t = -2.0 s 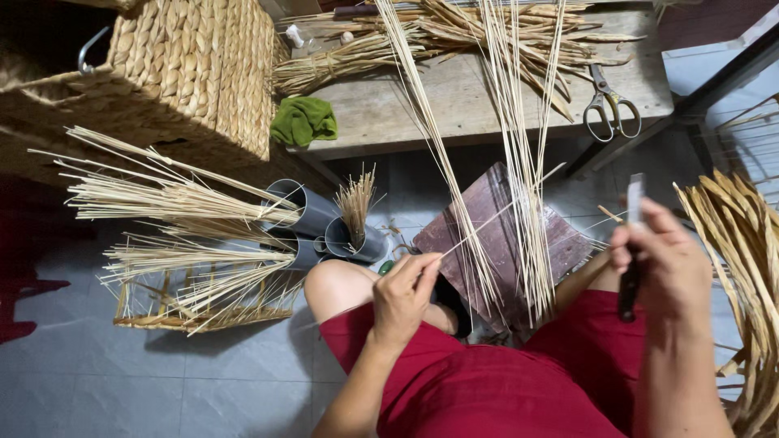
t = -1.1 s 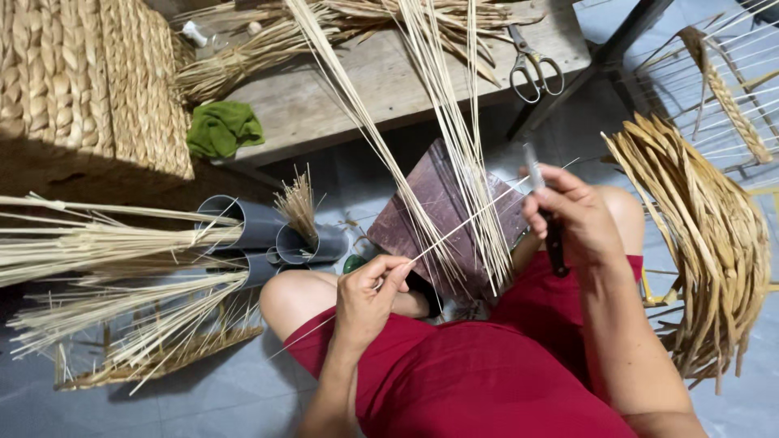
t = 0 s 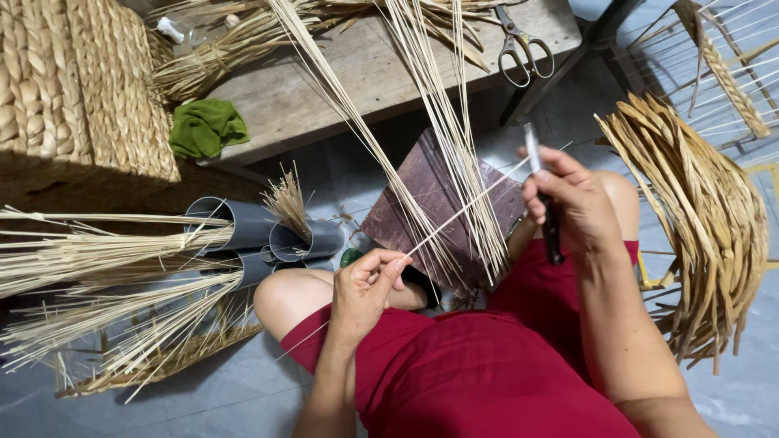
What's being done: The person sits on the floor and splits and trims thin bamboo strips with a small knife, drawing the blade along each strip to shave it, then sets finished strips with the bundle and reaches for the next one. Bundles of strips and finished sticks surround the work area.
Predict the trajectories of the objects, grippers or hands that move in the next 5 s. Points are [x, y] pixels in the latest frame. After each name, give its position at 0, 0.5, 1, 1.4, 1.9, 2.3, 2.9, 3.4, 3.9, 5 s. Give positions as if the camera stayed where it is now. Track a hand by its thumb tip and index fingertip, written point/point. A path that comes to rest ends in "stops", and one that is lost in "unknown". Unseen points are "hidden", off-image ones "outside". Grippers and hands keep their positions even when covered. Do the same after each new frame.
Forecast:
small black-handled knife: [543, 195] [495, 254] [510, 222] [624, 160] [525, 303] outside outside outside outside outside
thin bamboo strip: [420, 246] [444, 247] [441, 237] [427, 239] [456, 302] outside outside outside outside outside
left hand: [400, 262]/[406, 260] [443, 255]/[449, 248] [432, 245]/[437, 241] [424, 248]/[430, 246] [448, 318]/[455, 307] outside outside outside outside outside
right hand: [541, 174]/[529, 152] [478, 243]/[456, 222] [500, 205]/[478, 189] [619, 138]/[599, 111] [508, 288]/[480, 257] outside/[518, 415] outside outside outside outside

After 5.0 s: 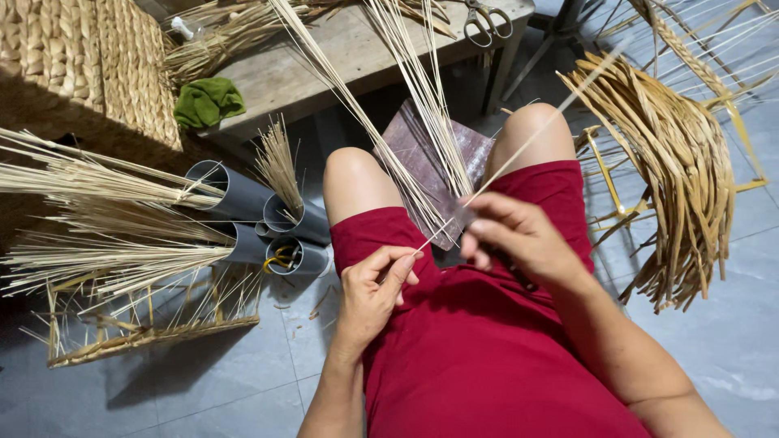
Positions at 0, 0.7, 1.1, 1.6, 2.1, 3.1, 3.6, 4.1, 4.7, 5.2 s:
small black-handled knife: [493, 247] [543, 227] [505, 230] [537, 206] [470, 257] [506, 253] [513, 203] [491, 218] [497, 207] [477, 200]
thin bamboo strip: [477, 195] [481, 188] [502, 181] [513, 175] [488, 190] [522, 173] [495, 162] [486, 163] [467, 183] [459, 168]
left hand: [408, 257]/[416, 251] [414, 253]/[422, 249] [420, 251]/[426, 246] [391, 267]/[396, 262] [398, 269]/[404, 260] [437, 254]/[441, 243] [422, 231]/[426, 225] [419, 234]/[424, 227] [389, 254]/[395, 250] [384, 243]/[393, 239]
right hand: [479, 227]/[459, 207] [534, 200]/[515, 177] [494, 215]/[472, 197] [534, 186]/[520, 169] [460, 239]/[441, 220] [483, 234]/[462, 215] [509, 180]/[494, 160] [478, 200]/[460, 180] [491, 187]/[476, 168] [469, 181]/[455, 167]

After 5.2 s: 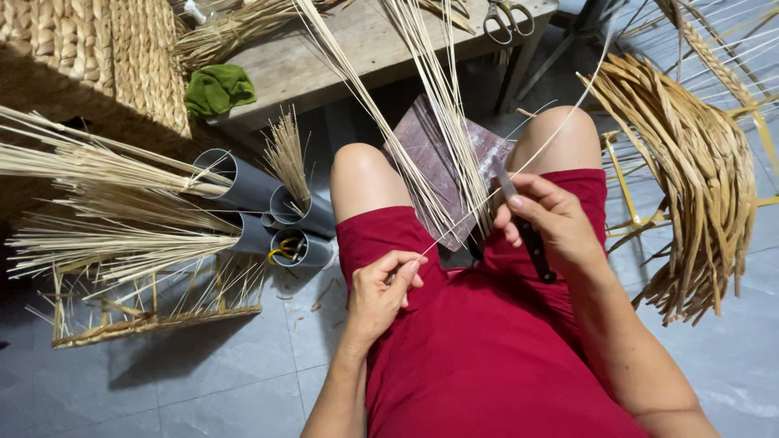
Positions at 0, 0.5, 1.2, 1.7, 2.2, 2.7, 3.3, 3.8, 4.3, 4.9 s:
small black-handled knife: [523, 219] [489, 112] outside outside outside outside outside [495, 3] outside outside
thin bamboo strip: [505, 183] [391, 46] outside hidden hidden hidden hidden hidden hidden hidden
left hand: [416, 262]/[425, 257] [369, 118]/[379, 108] outside outside outside outside outside outside outside outside
right hand: [516, 198]/[500, 181] [482, 93]/[466, 75] outside outside outside outside outside outside outside outside

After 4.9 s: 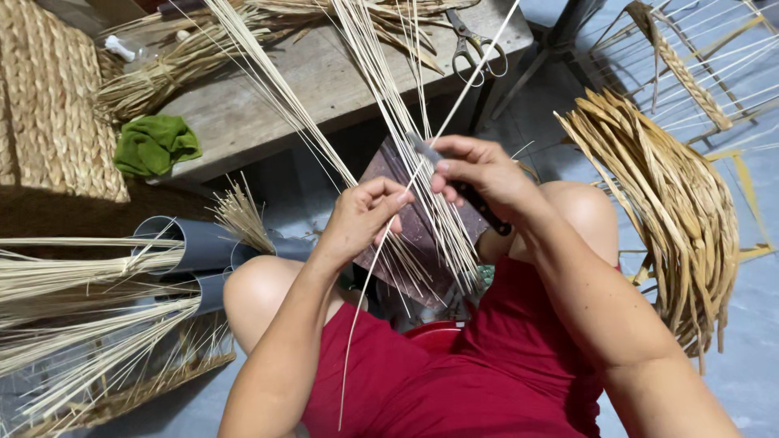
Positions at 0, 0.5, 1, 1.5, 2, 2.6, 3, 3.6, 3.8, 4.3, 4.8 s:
small black-handled knife: [458, 184] [512, 127] [451, 132] [403, 124] [400, 195] [428, 203] [427, 217] [499, 192] [521, 189] [446, 238] [486, 219]
thin bamboo strip: [408, 189] [353, 181] [253, 167] [257, 149] [314, 176] [362, 202] [381, 216] [364, 234] [368, 237] [396, 234] [389, 241]
left hand: [405, 195]/[412, 200] [322, 206]/[331, 210] [224, 123]/[230, 120] [237, 106]/[242, 106] [313, 169]/[322, 168] [358, 216]/[364, 214] [369, 231]/[376, 229] [339, 254]/[347, 251] [340, 259]/[348, 258] [384, 250]/[388, 250] [371, 257]/[379, 254]
right hand: [441, 165]/[424, 149] [507, 101]/[503, 81] [448, 109]/[445, 97] [397, 104]/[395, 92] [388, 177]/[380, 160] [418, 182]/[407, 164] [415, 202]/[400, 188] [495, 172]/[486, 153] [522, 169]/[515, 148] [432, 224]/[415, 200] [478, 200]/[467, 187]

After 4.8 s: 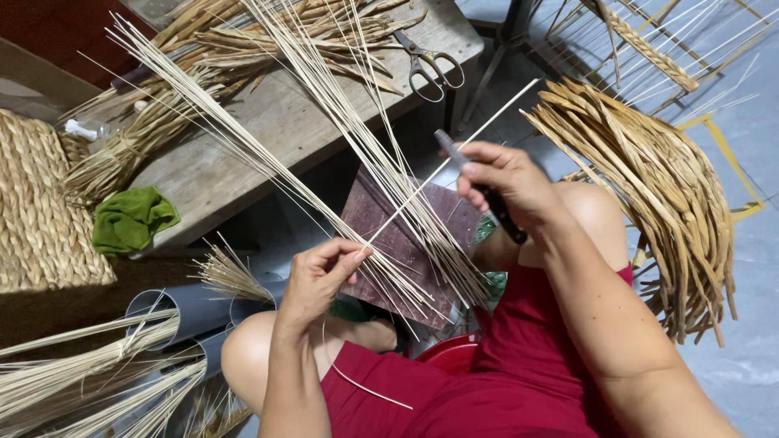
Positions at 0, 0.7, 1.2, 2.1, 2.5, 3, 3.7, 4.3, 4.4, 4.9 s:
small black-handled knife: [481, 186] [480, 203] [459, 227] [561, 157] [456, 264] [493, 214] [557, 167] [465, 249] [478, 233] [542, 175]
thin bamboo strip: [379, 232] [361, 228] [398, 235] [359, 250] [405, 247] [394, 252] [358, 256] [415, 244] [410, 245] [371, 259]
left hand: [361, 254]/[370, 249] [353, 247]/[358, 243] [385, 254]/[390, 251] [346, 271]/[352, 266] [398, 261]/[401, 258] [378, 272]/[385, 267] [345, 275]/[352, 270] [406, 263]/[409, 260] [397, 264]/[402, 261] [351, 281]/[358, 277]
right hand: [467, 166]/[452, 155] [464, 183]/[447, 156] [442, 214]/[423, 203] [560, 126]/[548, 103] [435, 252]/[410, 233] [481, 196]/[464, 177] [555, 138]/[545, 114] [444, 237]/[424, 222] [462, 215]/[445, 198] [542, 146]/[532, 125]

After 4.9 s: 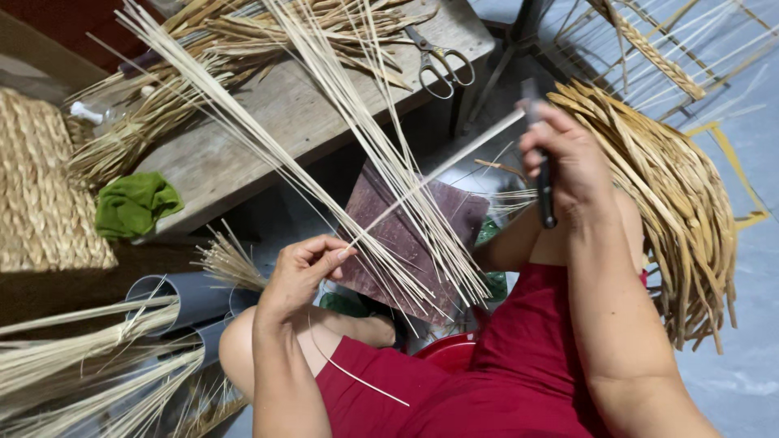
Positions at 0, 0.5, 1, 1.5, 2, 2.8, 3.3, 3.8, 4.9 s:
small black-handled knife: [539, 155] [463, 240] [433, 224] [455, 214] [461, 212] [564, 155] [504, 229] [463, 214] [577, 153]
thin bamboo strip: [366, 231] [201, 200] [365, 198] [409, 187] [411, 196] [399, 204] [403, 201] [432, 189] [412, 203]
left hand: [345, 253]/[353, 250] [237, 209]/[231, 198] [344, 207]/[348, 197] [377, 217]/[376, 205] [372, 236]/[380, 232] [342, 247]/[348, 242] [370, 237]/[375, 231] [385, 237]/[391, 230] [346, 247]/[352, 241]
right hand: [540, 124]/[531, 104] [450, 229]/[428, 217] [422, 208]/[408, 182] [444, 198]/[428, 172] [449, 195]/[435, 169] [568, 129]/[570, 96] [481, 197]/[466, 163] [451, 198]/[436, 181] [589, 124]/[589, 100]

